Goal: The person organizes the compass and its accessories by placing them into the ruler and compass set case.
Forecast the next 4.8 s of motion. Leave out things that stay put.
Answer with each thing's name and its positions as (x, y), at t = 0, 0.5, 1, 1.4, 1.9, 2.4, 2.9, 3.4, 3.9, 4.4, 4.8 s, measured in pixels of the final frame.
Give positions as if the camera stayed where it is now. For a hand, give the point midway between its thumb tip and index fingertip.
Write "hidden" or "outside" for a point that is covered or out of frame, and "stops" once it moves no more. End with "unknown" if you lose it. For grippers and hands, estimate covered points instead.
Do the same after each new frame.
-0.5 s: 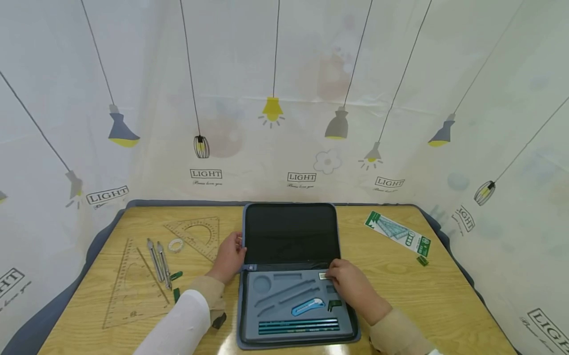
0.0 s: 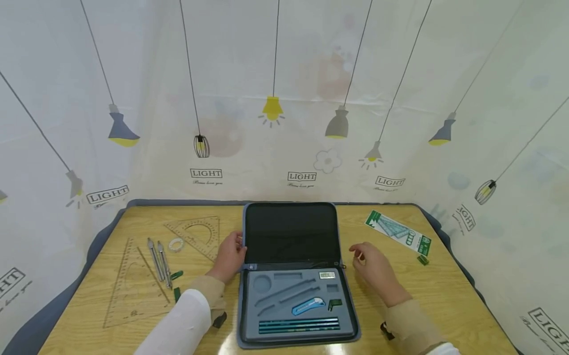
dark green pencil sharpener: (423, 259) (422, 258) (418, 256) (389, 253) (356, 264) (333, 283) (331, 288) stops
right hand: (351, 252) (415, 252) (410, 256) (382, 251) (351, 262) (330, 281) (330, 283) (329, 283) (333, 262) (339, 246) (337, 248)

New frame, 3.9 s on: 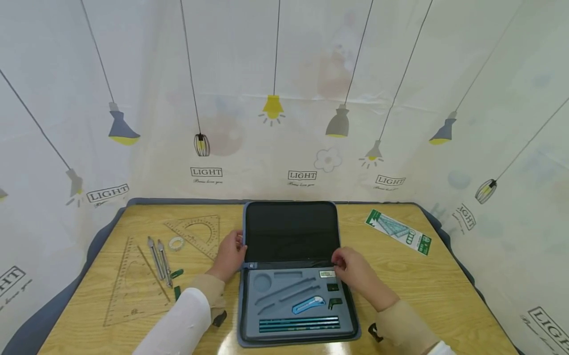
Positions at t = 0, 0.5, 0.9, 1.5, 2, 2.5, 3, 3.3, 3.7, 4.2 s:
small roll of tape: (177, 243) (177, 243) (177, 243) hidden hidden (221, 244) (257, 273) (263, 282) stops
left hand: (248, 236) (248, 236) (246, 234) (192, 240) (199, 237) (229, 240) (263, 269) (269, 276) stops
right hand: (333, 261) (339, 245) stops

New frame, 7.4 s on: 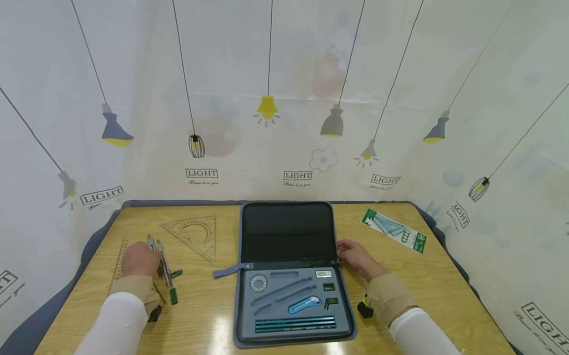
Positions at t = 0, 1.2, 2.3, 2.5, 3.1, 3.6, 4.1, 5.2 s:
silver drawing compass: (155, 250) (161, 249) (218, 238) (243, 248) (285, 288) (293, 297) (292, 296) (286, 300)
left hand: (163, 255) (166, 255) (221, 241) (240, 254) (279, 287) (287, 296) (289, 293) (238, 260)

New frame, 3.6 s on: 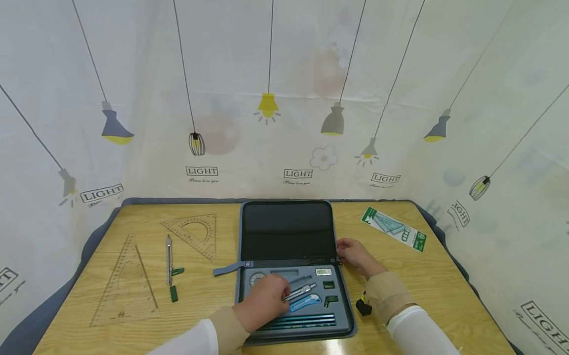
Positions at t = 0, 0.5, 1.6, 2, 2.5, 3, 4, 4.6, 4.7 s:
silver drawing compass: (169, 259) (169, 259) (169, 259) (169, 257) (169, 254) (171, 251) (177, 243) (229, 241) (239, 244)
left hand: (287, 294) (289, 292) (238, 258) (184, 244) (176, 254) (176, 254) (185, 246) (229, 245) (238, 248)

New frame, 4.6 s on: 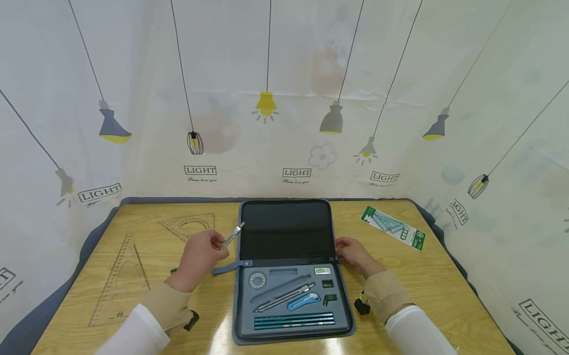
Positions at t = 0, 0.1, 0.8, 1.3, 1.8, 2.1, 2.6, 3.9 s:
silver drawing compass: (227, 241) (237, 244) (282, 279) (285, 285) (285, 286) stops
left hand: (228, 244) (236, 247) (280, 279) (284, 282) (285, 282) (285, 283) (282, 284) (268, 287)

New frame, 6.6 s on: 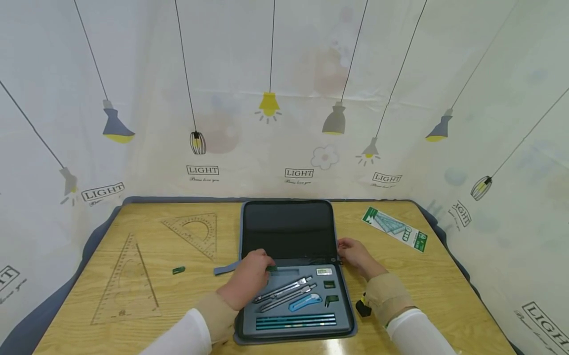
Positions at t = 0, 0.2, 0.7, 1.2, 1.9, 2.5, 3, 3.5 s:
left hand: (272, 264) (276, 265) (280, 267) (278, 269) (278, 268) (278, 274) (260, 266) (200, 256)

